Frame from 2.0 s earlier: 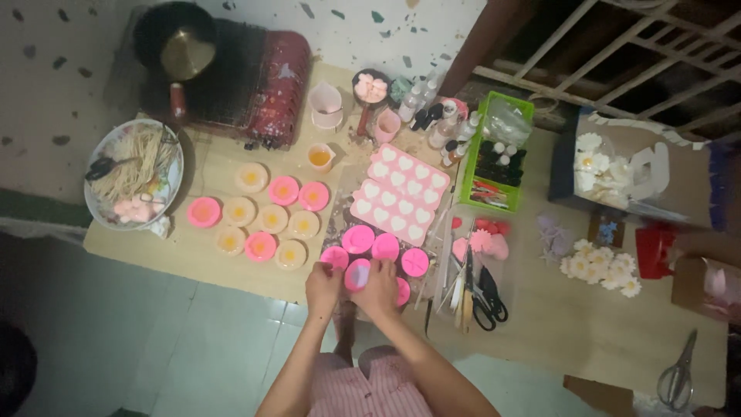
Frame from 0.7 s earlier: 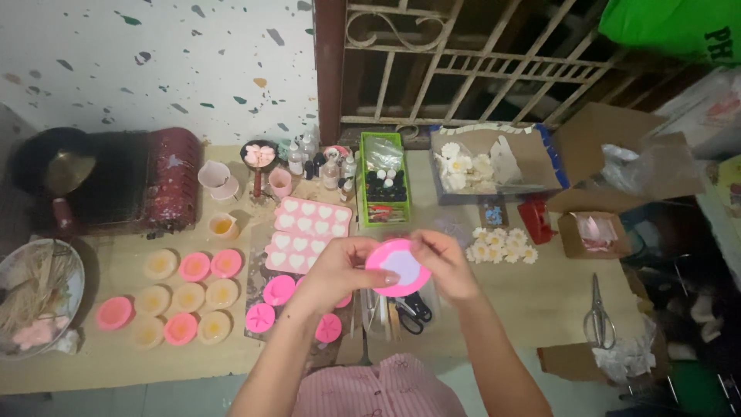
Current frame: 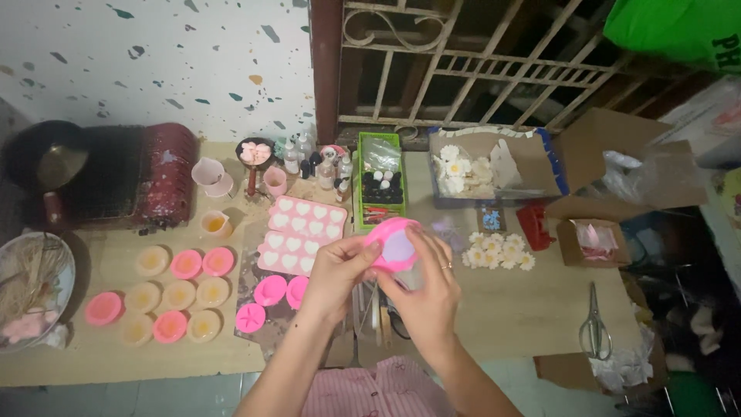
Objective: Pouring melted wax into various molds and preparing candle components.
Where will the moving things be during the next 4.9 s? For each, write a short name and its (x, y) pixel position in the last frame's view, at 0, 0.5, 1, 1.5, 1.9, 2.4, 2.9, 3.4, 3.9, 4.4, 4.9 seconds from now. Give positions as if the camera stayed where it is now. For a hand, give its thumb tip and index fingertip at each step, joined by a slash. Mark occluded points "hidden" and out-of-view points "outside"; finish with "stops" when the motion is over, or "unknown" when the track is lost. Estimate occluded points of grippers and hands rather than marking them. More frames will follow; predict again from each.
pink oval silicone shell mold: (393, 244) (391, 249) (369, 250) (276, 347) (279, 362) (268, 333) (279, 322) stops
lavender wax shell: (397, 246) (407, 250) (449, 240) (469, 254) (436, 244) (431, 233) stops
small spouted cup of yellow wax: (214, 224) (214, 224) (214, 224) (214, 224) (214, 224) (214, 224) (214, 224) (209, 215) (216, 217) (215, 208) (203, 207)
metal stirring spoon: (214, 178) (214, 178) (214, 178) (214, 178) (214, 178) (214, 178) (214, 178) (214, 178) (209, 171) (196, 177) (171, 198)
left hand: (376, 246)/(383, 242) (370, 249)/(380, 246) (355, 252)/(363, 252) (285, 369)/(282, 363) (277, 377)/(280, 372) (258, 339)/(259, 339) (210, 303)/(203, 291) (199, 222)/(192, 201) (221, 227)/(208, 203) (221, 213)/(209, 196) (213, 217)/(194, 191)
right hand: (381, 268)/(409, 229) (394, 265)/(415, 235) (469, 240)/(454, 236) (475, 251)/(473, 258) (439, 245)/(444, 241) (433, 243)/(434, 240) (233, 206)/(247, 192) (226, 232)/(228, 227) (212, 179)/(225, 163) (193, 180)/(190, 175) (160, 197)/(157, 188)

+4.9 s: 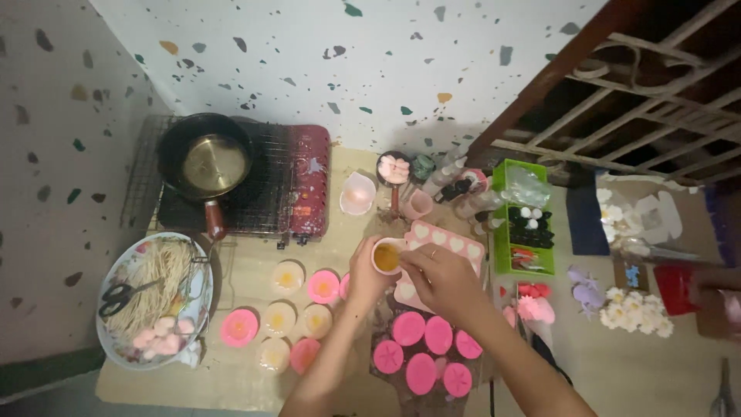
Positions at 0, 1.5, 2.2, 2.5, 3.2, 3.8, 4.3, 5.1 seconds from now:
small spouted cup of yellow wax: (388, 256) (390, 289) (394, 290) (394, 287) (385, 269) (349, 246) (335, 272) outside
metal stirring spoon: (399, 262) (397, 300) (399, 302) (400, 297) (425, 308) (443, 259) (371, 198) (365, 207)
left hand: (401, 271)/(384, 239) (413, 298)/(394, 272) (417, 298)/(398, 272) (419, 297)/(397, 272) (403, 282)/(386, 258) (365, 257)/(346, 235) (358, 279)/(331, 253) outside
right hand: (408, 268)/(404, 257) (413, 319)/(399, 304) (411, 323)/(399, 306) (416, 315)/(408, 302) (486, 378)/(468, 367) (476, 279)/(467, 271) (387, 218)/(391, 207) outside

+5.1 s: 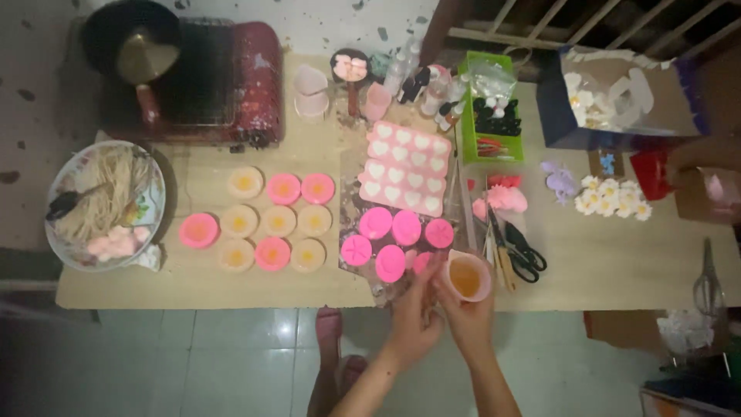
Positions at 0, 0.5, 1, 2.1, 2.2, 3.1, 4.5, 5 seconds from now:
small spouted cup of yellow wax: (467, 276) (462, 274) (465, 281) (451, 274) stops
left hand: (435, 313)/(436, 261) (355, 308)/(351, 292) (378, 309)/(373, 293) (402, 291)/(398, 267) (399, 289)/(396, 269) (396, 279)/(395, 263) (390, 263)/(384, 249) (391, 264)/(385, 249)
right hand: (438, 283)/(465, 256) (444, 277)/(455, 261) (450, 287)/(461, 269) (440, 279)/(453, 263) stops

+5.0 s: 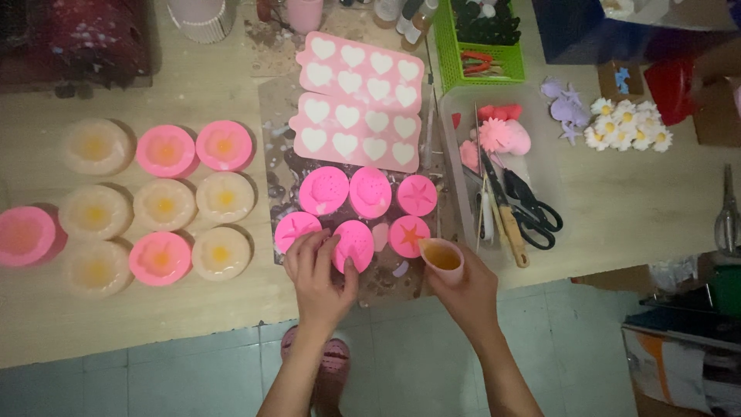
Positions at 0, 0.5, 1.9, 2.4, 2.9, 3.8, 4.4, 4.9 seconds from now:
small spouted cup of yellow wax: (442, 259) (451, 259) (469, 263) (450, 256) (442, 256) (449, 257) (449, 226) (448, 220)
left hand: (349, 257)/(337, 236) (351, 259)/(339, 237) (457, 325)/(457, 313) (291, 255)/(283, 246) (299, 254)/(291, 245) (304, 256)/(295, 246) stops
right hand: (427, 268)/(439, 245) (432, 266)/(447, 243) (452, 268)/(465, 243) (434, 264)/(452, 239) (429, 264)/(443, 243) (432, 263)/(452, 241) (431, 232)/(459, 213) (429, 227)/(452, 208)

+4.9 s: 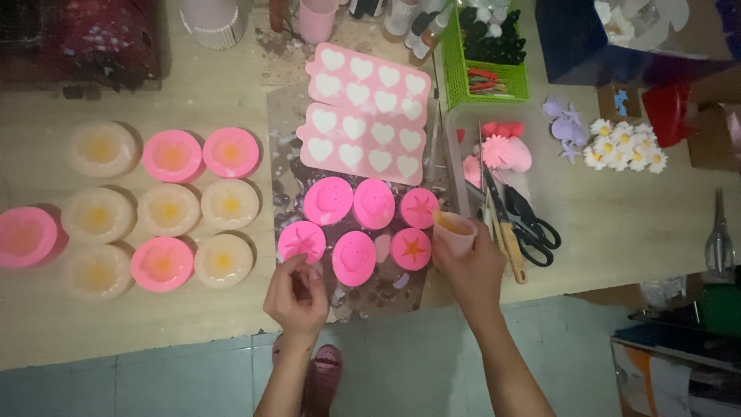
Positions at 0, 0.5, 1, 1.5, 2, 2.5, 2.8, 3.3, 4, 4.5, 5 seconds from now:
small spouted cup of yellow wax: (455, 233) (456, 232) (456, 232) (474, 232) (377, 254) (339, 253) (335, 252) (335, 254) (377, 256) (386, 276) (393, 277)
left hand: (309, 268)/(303, 255) (308, 268)/(302, 255) (308, 269)/(302, 256) (303, 271)/(295, 258) (283, 282)/(267, 266) stops
right hand: (436, 239)/(459, 220) (438, 237)/(460, 221) (439, 237)/(461, 218) (455, 236)/(483, 219) (365, 271)/(372, 234) (333, 271)/(335, 235) (330, 271)/(332, 234) (330, 273)/(333, 236) (363, 273)/(373, 238) (380, 294)/(387, 257) (385, 293)/(393, 260)

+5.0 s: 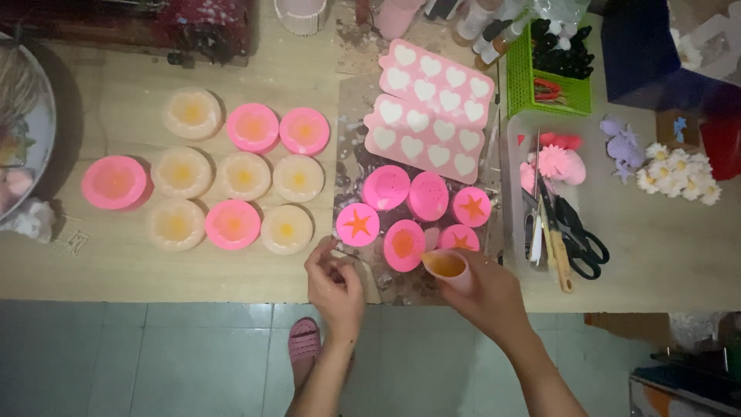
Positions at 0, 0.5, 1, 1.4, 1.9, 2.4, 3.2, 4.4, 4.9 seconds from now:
small spouted cup of yellow wax: (448, 268) (451, 264) (445, 270) (446, 270) (483, 233) (465, 205) (470, 200) (492, 226) (494, 261)
right hand: (440, 282)/(449, 252) (442, 279)/(456, 245) (436, 283)/(446, 252) (438, 285)/(448, 252) (470, 245)/(483, 215) (454, 219)/(470, 190) (459, 211)/(474, 184) (475, 240)/(495, 209) (483, 285)/(502, 247)

